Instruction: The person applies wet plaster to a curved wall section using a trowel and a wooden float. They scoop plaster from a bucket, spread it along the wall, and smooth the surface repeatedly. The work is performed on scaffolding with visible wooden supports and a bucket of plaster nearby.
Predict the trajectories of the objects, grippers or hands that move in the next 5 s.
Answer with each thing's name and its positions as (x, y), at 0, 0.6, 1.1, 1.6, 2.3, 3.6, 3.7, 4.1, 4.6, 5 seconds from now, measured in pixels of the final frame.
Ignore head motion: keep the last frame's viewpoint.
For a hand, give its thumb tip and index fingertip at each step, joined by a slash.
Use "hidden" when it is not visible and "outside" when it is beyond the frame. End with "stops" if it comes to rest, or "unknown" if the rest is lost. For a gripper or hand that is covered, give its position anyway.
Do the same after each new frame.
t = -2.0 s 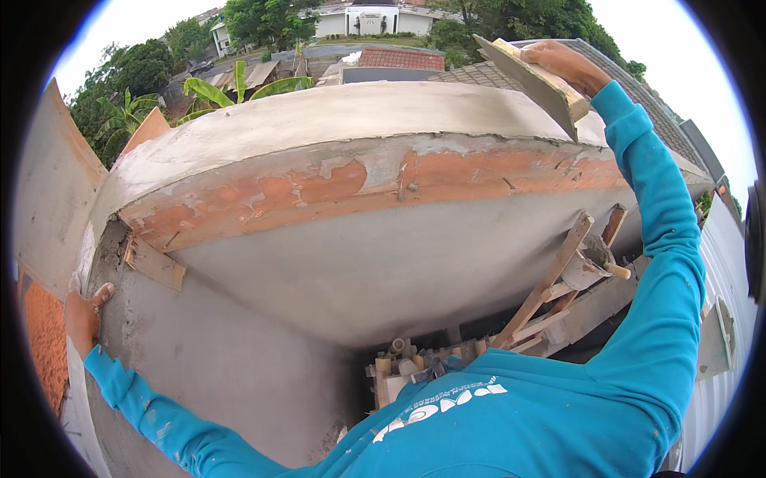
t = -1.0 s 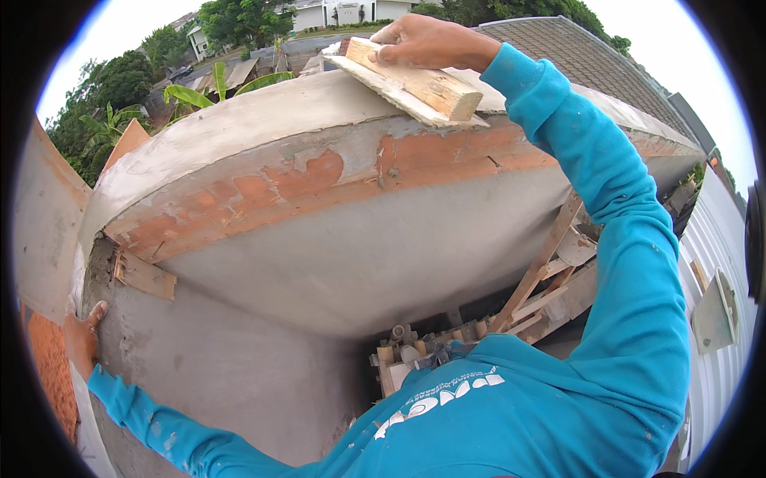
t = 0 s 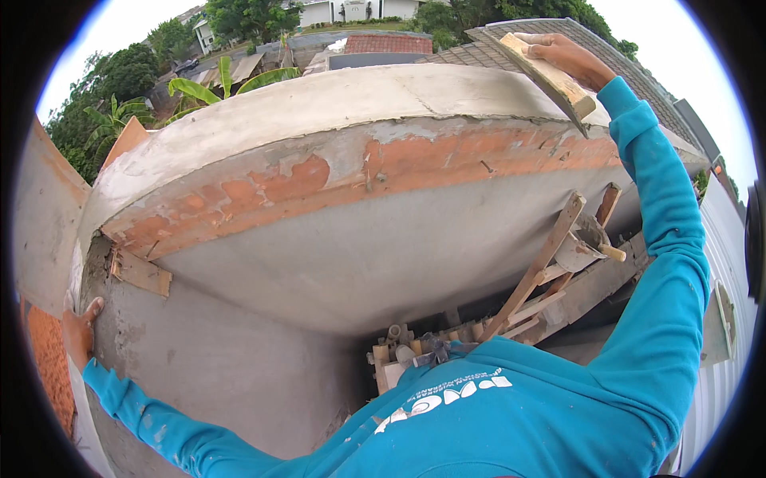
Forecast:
wooden plastering float: (541, 79) (198, 130) (496, 216) (576, 269) (545, 275) (583, 240) (582, 237) (583, 241) (582, 227) (571, 247)
steel trowel with wooden handle: (600, 246) (600, 246) (600, 246) (600, 246) (600, 246) (622, 237) (616, 243) (594, 260) (595, 303) (614, 253)
left hand: (92, 303)/(67, 291) (95, 298)/(69, 285) (90, 293)/(68, 282) (149, 302)/(130, 295) (526, 288)/(528, 283) (579, 236)/(579, 238) (576, 232)/(578, 236) (577, 231)/(581, 236) (567, 223)/(575, 225) (564, 238)/(572, 241)
right hand: (525, 53)/(518, 46) (183, 96)/(187, 98) (525, 210)/(468, 144) (589, 273)/(578, 263) (565, 266)/(548, 258) (621, 282)/(616, 271) (615, 285)/(611, 273) (586, 301)/(594, 285) (587, 336)/(594, 323) (625, 298)/(604, 292)

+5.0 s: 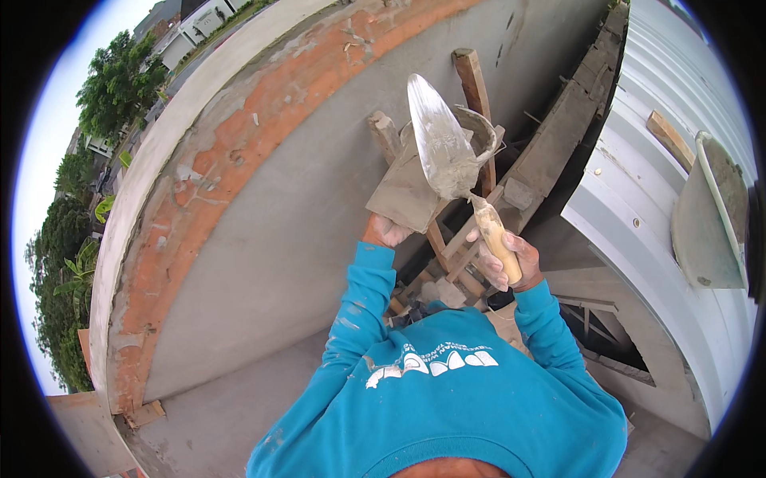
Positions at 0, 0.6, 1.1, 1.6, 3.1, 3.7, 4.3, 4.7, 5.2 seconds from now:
wooden plastering float: (407, 189) (418, 152) (422, 153) (425, 156) (357, 253) (328, 276) (246, 397) outside outside
steel trowel with wooden handle: (458, 177) (516, 223) (485, 171) (482, 162) (467, 153) (457, 162) (457, 162) hidden hidden
left hand: (387, 187)/(407, 178) (394, 154)/(412, 151) (403, 149)/(417, 147) (406, 152)/(418, 153) (342, 314)/(350, 299) (335, 335)/(340, 318) (268, 426)/(260, 408) outside outside
right hand: (508, 238)/(472, 238) (524, 291)/(518, 269) (509, 224)/(512, 200) (502, 217)/(505, 191) (500, 143)/(509, 125) (482, 177)/(488, 170) (302, 253)/(295, 239) (219, 260)/(216, 237) (209, 240)/(215, 216)

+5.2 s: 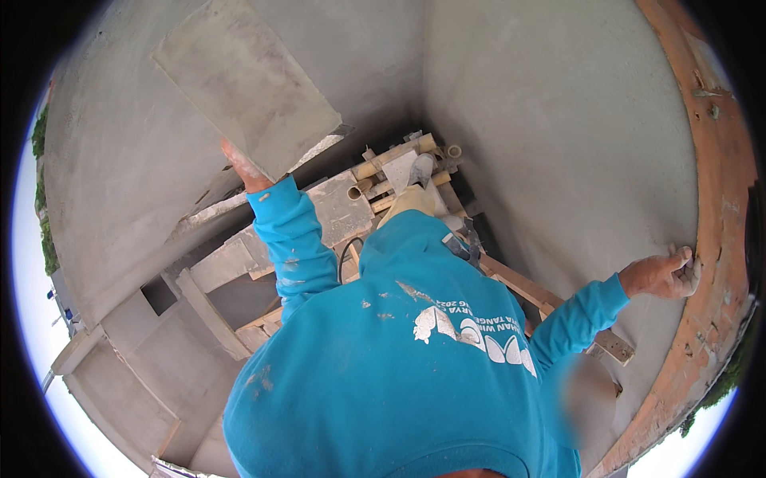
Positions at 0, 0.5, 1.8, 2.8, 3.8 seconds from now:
wooden plastering float: (247, 86) (168, 75) hidden hidden hidden
left hand: (227, 118)/(239, 98) (142, 112)/(156, 75) unknown
right hand: (690, 250)/(693, 257) (673, 246)/(674, 240) (665, 243)/(663, 257) (665, 240)/(662, 254) (659, 239)/(654, 256)

